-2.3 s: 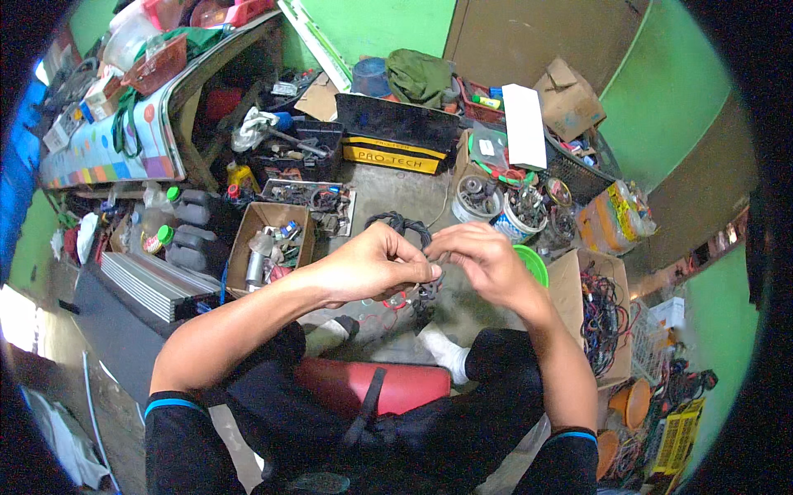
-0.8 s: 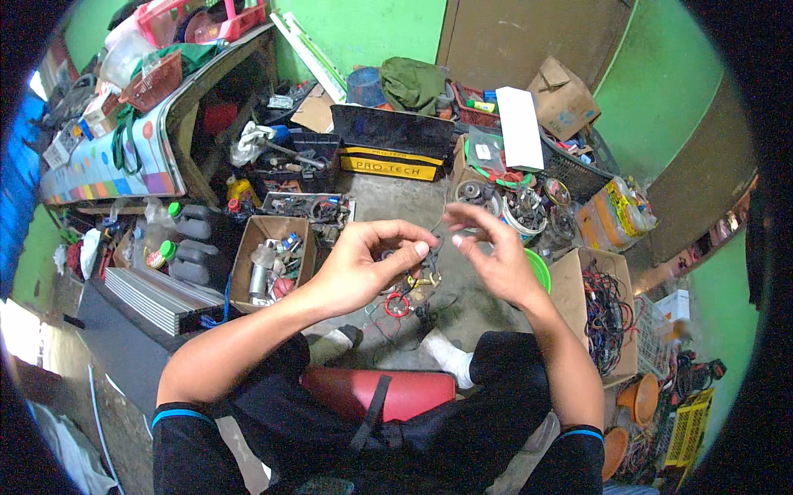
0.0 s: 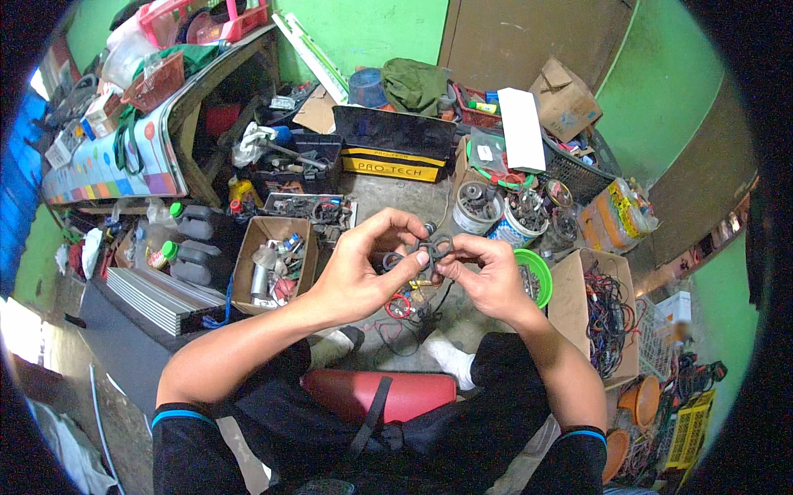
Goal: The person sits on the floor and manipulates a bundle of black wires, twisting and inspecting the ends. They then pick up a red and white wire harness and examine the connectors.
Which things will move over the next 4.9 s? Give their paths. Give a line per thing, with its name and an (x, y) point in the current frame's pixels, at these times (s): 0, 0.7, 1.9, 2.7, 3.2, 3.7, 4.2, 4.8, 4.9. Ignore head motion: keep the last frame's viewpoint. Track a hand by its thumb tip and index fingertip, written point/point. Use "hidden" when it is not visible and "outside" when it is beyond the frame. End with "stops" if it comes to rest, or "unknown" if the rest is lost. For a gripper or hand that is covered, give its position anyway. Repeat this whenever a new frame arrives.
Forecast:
left hand: (426, 258)/(421, 238) (424, 271)/(419, 239) (413, 237)/(419, 224) (420, 244)/(424, 242) (414, 233)/(420, 247) (415, 238)/(423, 249) (423, 243)/(429, 251) stops
right hand: (437, 265)/(434, 258) (433, 271)/(436, 248) (448, 259)/(438, 239) (455, 244)/(448, 233) (450, 256)/(449, 235) (441, 262)/(450, 244) (444, 257)/(441, 240) (457, 249)/(441, 234) (455, 250)/(439, 237)

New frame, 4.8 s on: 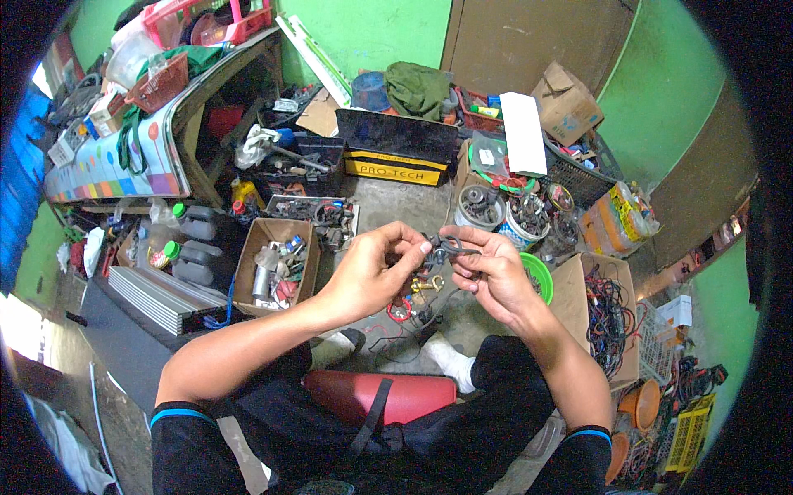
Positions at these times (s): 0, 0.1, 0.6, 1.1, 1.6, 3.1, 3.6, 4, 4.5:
tangled black cable: (442, 250) (443, 250) (449, 254) (438, 231) (431, 226) (431, 251) (420, 249) (425, 242) (397, 208)
left hand: (425, 249)/(420, 253) (425, 247)/(419, 250) (427, 245)/(422, 242) (414, 232)/(422, 221) (413, 236)/(415, 219) (430, 272)/(423, 237) (416, 258)/(419, 234) (426, 259)/(420, 230) (412, 230)/(393, 202)
right hand: (459, 252)/(443, 236) (457, 253)/(442, 239) (464, 256)/(440, 226) (449, 251)/(464, 216) (446, 253)/(447, 231) (450, 251)/(432, 253) (434, 257)/(421, 251) (441, 257)/(435, 238) (450, 256)/(452, 239)

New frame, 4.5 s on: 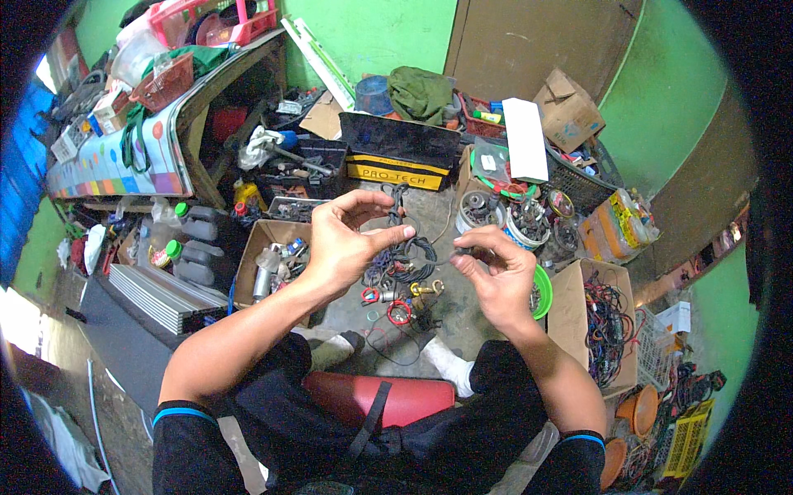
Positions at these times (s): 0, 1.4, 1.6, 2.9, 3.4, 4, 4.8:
tangled black cable: (398, 213) (430, 255) (436, 258) (427, 253) (429, 253) (421, 243) (414, 252)
left hand: (412, 234)/(394, 206) (426, 278)/(424, 247) (429, 283)/(430, 254) (423, 276)/(428, 250) (420, 283)/(433, 257) (419, 250)/(420, 227) (417, 264)/(409, 235)
right hand: (449, 260)/(452, 244) (430, 293)/(431, 289) (428, 294)/(427, 287) (449, 261)/(449, 244) (449, 262)/(445, 245) (438, 273)/(447, 246) (440, 273)/(440, 262)

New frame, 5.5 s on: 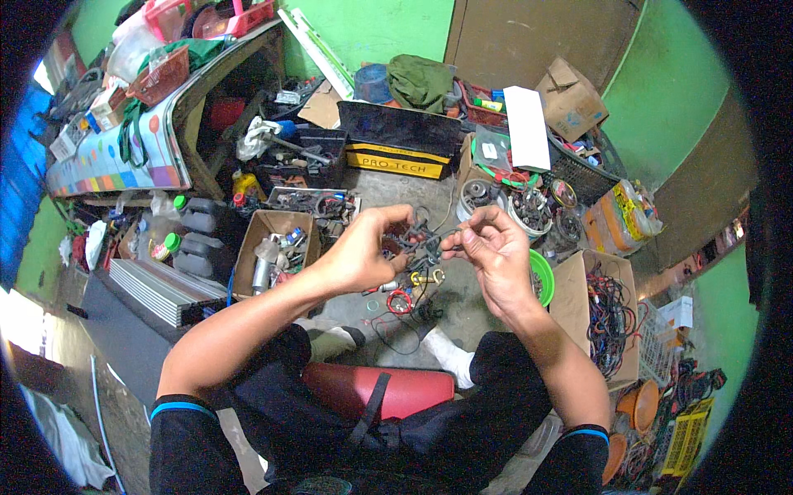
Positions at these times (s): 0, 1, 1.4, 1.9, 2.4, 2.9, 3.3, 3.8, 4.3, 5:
tangled black cable: (421, 244) (416, 233) (420, 236) (413, 214) (414, 229) (412, 219) (408, 229) (425, 236) (432, 236) (418, 226)
left hand: (416, 262)/(415, 240) (414, 242)/(414, 220) (421, 248)/(416, 221) (407, 217)/(401, 194) (410, 227)/(405, 203) (401, 226)/(408, 206) (397, 222)/(406, 206) (432, 236)/(428, 228) (422, 229)/(426, 220) (420, 230)/(419, 205)
right hand: (462, 230)/(466, 221) (454, 242)/(449, 236) (447, 251)/(445, 245) (457, 235)/(459, 233) (444, 258)/(434, 247) (451, 241)/(447, 221) (438, 259)/(424, 256) (441, 248)/(442, 243) (438, 248)/(431, 249) (445, 248)/(446, 245)

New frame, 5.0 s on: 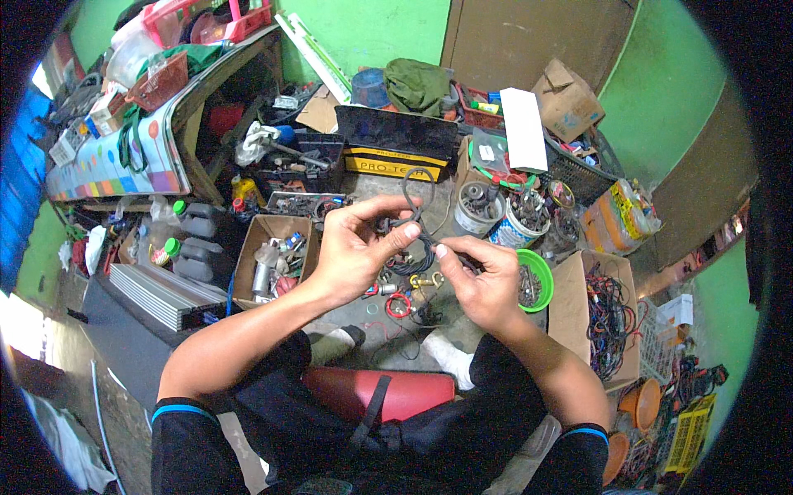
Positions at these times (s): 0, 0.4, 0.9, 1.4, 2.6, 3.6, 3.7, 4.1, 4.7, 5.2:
tangled black cable: (415, 228) (417, 226) (414, 238) (417, 254) (384, 234) (405, 253) (404, 250) (409, 249) (402, 252) (393, 246)
left hand: (417, 232)/(415, 208) (421, 233)/(415, 210) (426, 247)/(422, 231) (429, 267)/(430, 251) (395, 238)/(392, 230) (415, 255)/(405, 246) (412, 254)/(401, 248) (414, 257)/(406, 248) (409, 255)/(402, 247) (402, 246)/(395, 239)
right hand: (442, 249)/(443, 247) (440, 256)/(438, 250) (457, 234)/(458, 221) (482, 240)/(480, 239) (532, 230)/(515, 245) (455, 256)/(446, 238) (473, 245)/(466, 236) (453, 254)/(452, 223) (447, 250)/(438, 219) (488, 222)/(493, 184)

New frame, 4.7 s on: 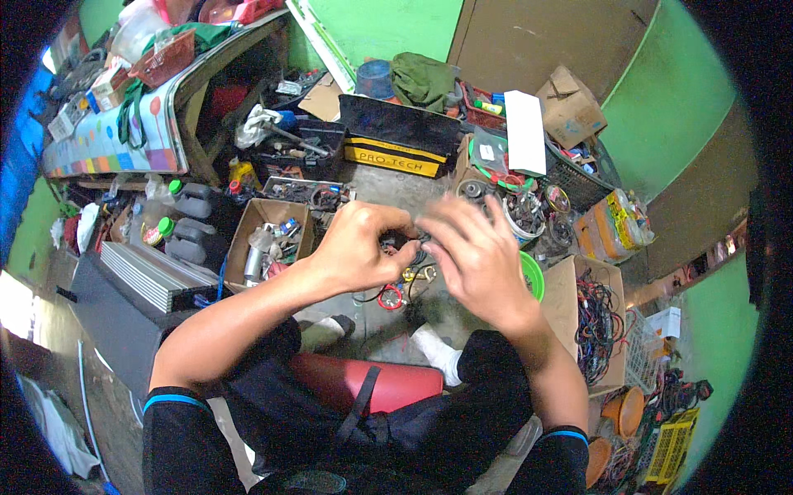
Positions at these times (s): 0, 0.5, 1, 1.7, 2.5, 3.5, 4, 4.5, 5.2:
tangled black cable: (404, 241) (395, 235) (387, 230) (397, 227) (411, 232) (418, 240) (417, 232) (420, 226) (413, 234)
left hand: (411, 245)/(404, 236) (405, 236)/(397, 228) (404, 229)/(392, 225) (402, 236)/(397, 230) (424, 244)/(422, 230) (428, 247)/(425, 226) (415, 222)/(418, 204) (413, 198)/(421, 207) (408, 202)/(410, 233)
right hand: (449, 242)/(443, 210) (492, 217)/(500, 180) (473, 224)/(474, 218) (480, 221)/(473, 213) (442, 233)/(440, 221) (440, 221)/(439, 217) (429, 249)/(435, 218) (450, 224)/(443, 211) (451, 241)/(449, 241)

